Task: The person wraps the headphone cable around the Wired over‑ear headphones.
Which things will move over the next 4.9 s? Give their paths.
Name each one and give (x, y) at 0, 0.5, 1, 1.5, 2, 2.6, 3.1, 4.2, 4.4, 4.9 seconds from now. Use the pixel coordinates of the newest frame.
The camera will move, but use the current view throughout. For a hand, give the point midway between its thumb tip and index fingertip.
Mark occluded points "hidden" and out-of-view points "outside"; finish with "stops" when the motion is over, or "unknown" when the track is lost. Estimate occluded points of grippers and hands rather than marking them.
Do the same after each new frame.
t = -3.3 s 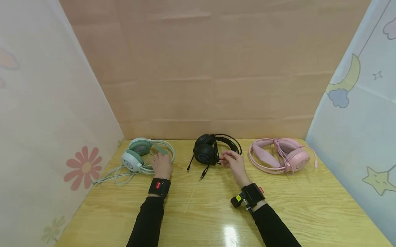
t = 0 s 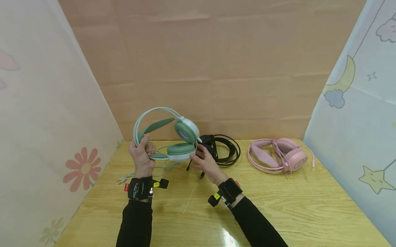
mint green wired headphones: (170, 136) (181, 137) (183, 145) (187, 143) (188, 141) (194, 141) (196, 140) (169, 133) (173, 135) (178, 140)
left hand: (148, 138) (159, 139) (165, 146) (163, 145) (161, 142) (167, 144) (167, 144) (147, 139) (151, 137) (160, 139)
right hand: (198, 149) (200, 146) (208, 146) (212, 141) (218, 141) (213, 144) (204, 149) (222, 150) (227, 144) (231, 140)

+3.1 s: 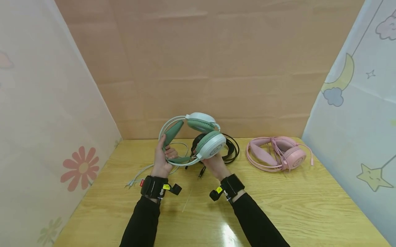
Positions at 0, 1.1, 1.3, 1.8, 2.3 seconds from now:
mint green wired headphones: (195, 139) (168, 132) (172, 134) (177, 139) hidden
left hand: (166, 143) (146, 138) (150, 137) (159, 138) unknown
right hand: (203, 148) (221, 148) (226, 143) (230, 138) unknown

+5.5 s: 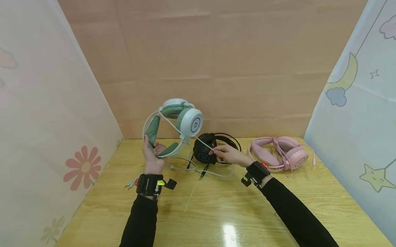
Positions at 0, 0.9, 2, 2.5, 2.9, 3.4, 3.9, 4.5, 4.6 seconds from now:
mint green wired headphones: (174, 126) (169, 127) (169, 129) (168, 128) (177, 134) (180, 142) (167, 142) (169, 144) (170, 144)
left hand: (150, 140) (146, 144) (149, 137) (148, 139) (159, 139) (164, 142) (153, 143) (156, 145) (157, 145)
right hand: (215, 154) (211, 165) (216, 158) (210, 164) (222, 147) (220, 143) (213, 143) (215, 126) (218, 122)

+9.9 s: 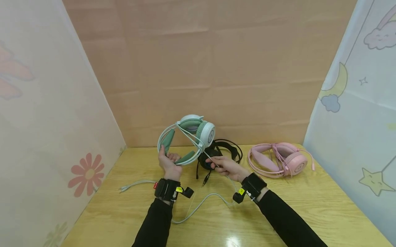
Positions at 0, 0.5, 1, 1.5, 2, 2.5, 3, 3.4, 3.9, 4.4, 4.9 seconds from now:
mint green wired headphones: (188, 138) (189, 137) (186, 138) (187, 139) (188, 142) (186, 147) (189, 153) (191, 156) (196, 161) (195, 158) (189, 147)
left hand: (166, 152) (167, 151) (166, 146) (174, 144) (175, 148) (173, 150) (176, 152) (174, 152) (174, 153) (169, 150) (160, 147)
right hand: (212, 161) (209, 162) (212, 163) (219, 150) (224, 138) (223, 132) (218, 130) (217, 129) (215, 134) (215, 141) (220, 150)

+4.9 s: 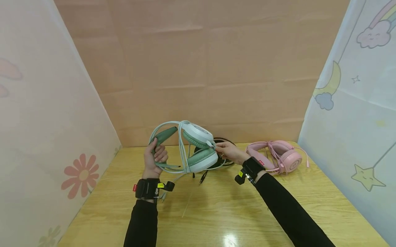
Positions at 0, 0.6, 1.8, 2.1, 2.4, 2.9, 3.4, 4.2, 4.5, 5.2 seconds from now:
mint green wired headphones: (186, 147) (178, 137) (163, 134) (162, 136) (161, 135) (162, 135) (169, 136) (183, 144) (183, 145) (185, 152)
left hand: (156, 147) (152, 148) (143, 153) (142, 153) (141, 153) (143, 152) (152, 141) (169, 147) (169, 147) (171, 151)
right hand: (216, 149) (216, 155) (214, 167) (213, 165) (215, 160) (208, 167) (212, 160) (215, 145) (215, 140) (212, 133)

